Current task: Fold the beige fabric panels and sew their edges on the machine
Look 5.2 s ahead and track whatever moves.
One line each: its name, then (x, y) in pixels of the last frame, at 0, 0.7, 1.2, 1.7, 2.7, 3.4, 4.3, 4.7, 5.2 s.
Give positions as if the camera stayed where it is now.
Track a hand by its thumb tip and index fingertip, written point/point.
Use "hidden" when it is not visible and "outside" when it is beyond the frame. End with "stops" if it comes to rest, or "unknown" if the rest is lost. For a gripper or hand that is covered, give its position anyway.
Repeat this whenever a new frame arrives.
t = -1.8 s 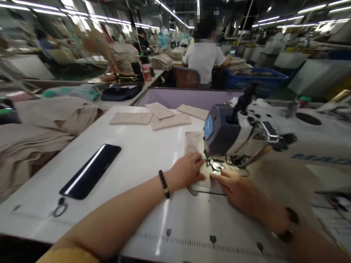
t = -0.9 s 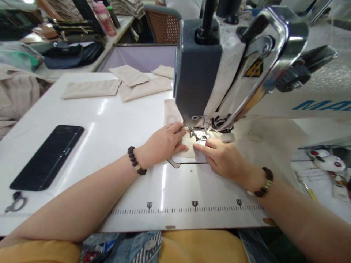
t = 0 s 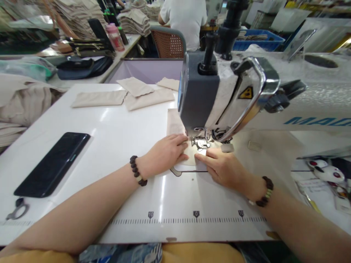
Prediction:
beige fabric panel: (180, 137) (178, 129) (176, 121) (156, 144) (158, 147) (159, 135) (152, 112) stops
beige fabric panel: (262, 153) (262, 153) (262, 153) (262, 153) (262, 153) (262, 153) (256, 161) (252, 162) (266, 224)
left hand: (189, 157)/(188, 149) (190, 155)/(189, 155) (189, 151)/(190, 146) (192, 165)/(183, 158) (188, 162)/(191, 163) (188, 151)/(191, 148) (179, 145)/(180, 145) (188, 173)/(193, 171) (216, 208)/(232, 204)
right hand: (207, 162)/(197, 160) (205, 159)/(194, 154) (207, 157)/(194, 149) (207, 158)/(195, 152) (206, 164)/(196, 160) (206, 157)/(194, 150) (233, 170)/(238, 180) (244, 179)/(245, 186) outside

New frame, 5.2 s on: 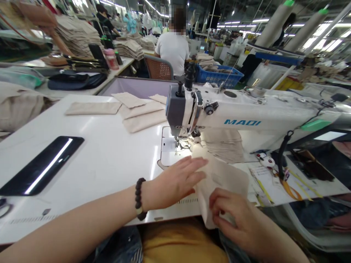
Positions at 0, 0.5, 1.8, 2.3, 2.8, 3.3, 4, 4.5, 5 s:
beige fabric panel: (219, 184) (163, 172) (161, 173) (163, 173) (163, 173) (165, 174) (165, 174) (159, 171) (161, 169)
left hand: (193, 187)/(203, 180) (139, 175)/(143, 172) (132, 179)/(138, 170) (134, 177)/(138, 166) (134, 176)/(138, 167) (135, 177)/(139, 167) (135, 176)/(139, 166) (135, 172)/(137, 166) (136, 173)/(137, 167)
right hand: (221, 217)/(219, 225) (209, 197)/(200, 175) (186, 173)/(184, 171) (186, 172)/(186, 173) (186, 173)/(187, 173) (187, 175)/(188, 175) (188, 175)/(188, 175) (186, 170)/(184, 174) (188, 169)/(184, 173)

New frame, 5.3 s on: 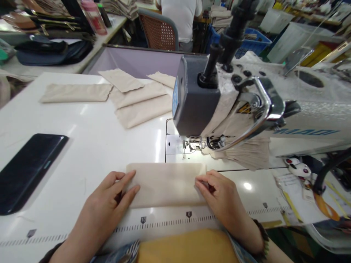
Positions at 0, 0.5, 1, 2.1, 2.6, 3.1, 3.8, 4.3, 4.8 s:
beige fabric panel: (166, 184) (165, 183) (169, 183) (170, 162) (175, 145) (175, 141) (174, 136) (173, 133) (171, 128)
left hand: (135, 185)/(137, 173) (136, 184)/(137, 173) (162, 184)/(164, 173) (172, 165)/(169, 151) (181, 158)/(183, 149) (182, 153)/(182, 145) (181, 149)/(181, 144) (180, 150)/(180, 149) (184, 161)/(181, 161)
right hand: (200, 181)/(196, 183) (199, 181)/(201, 180) (179, 188)/(172, 177) (194, 186)/(182, 182) (193, 171)/(187, 166) (191, 166)/(188, 162) (191, 161)/(188, 159) stops

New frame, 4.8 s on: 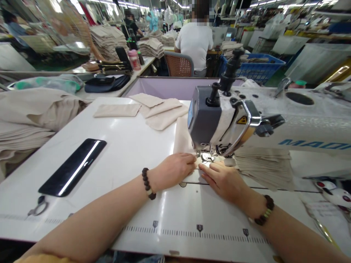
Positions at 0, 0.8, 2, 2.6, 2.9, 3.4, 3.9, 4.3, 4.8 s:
beige fabric panel: (185, 139) (183, 134) (167, 157) (167, 146) (166, 145) (153, 125) (184, 165) (187, 154) (186, 150)
left hand: (196, 170)/(193, 171) (196, 162)/(195, 158) unknown

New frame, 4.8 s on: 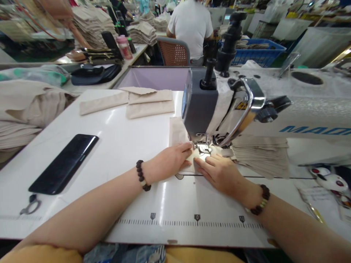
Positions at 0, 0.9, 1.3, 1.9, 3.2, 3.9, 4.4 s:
beige fabric panel: (182, 142) (181, 142) (180, 137) (180, 130) (161, 152) (160, 137) (158, 123)
right hand: (199, 167)/(196, 162) (199, 173)/(196, 168) (198, 164)/(196, 157) (199, 163)/(196, 155) (205, 169)/(198, 168) (206, 163)/(196, 156) (207, 164)/(195, 156)

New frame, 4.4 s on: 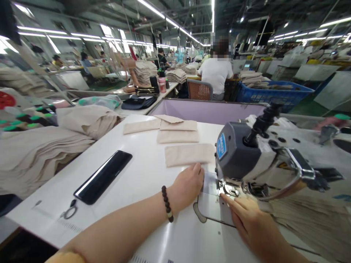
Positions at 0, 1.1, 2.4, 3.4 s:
beige fabric panel: (307, 223) (300, 201) (303, 226) outside
stack of beige fabric panels: (303, 229) (285, 208) (288, 256) (290, 250)
left hand: (198, 178)/(201, 176) (206, 214)/(211, 215) (206, 217)/(213, 217) (210, 221)/(223, 209)
right hand: (234, 208)/(220, 195) (276, 196)/(274, 177) (309, 237)/(302, 244) outside

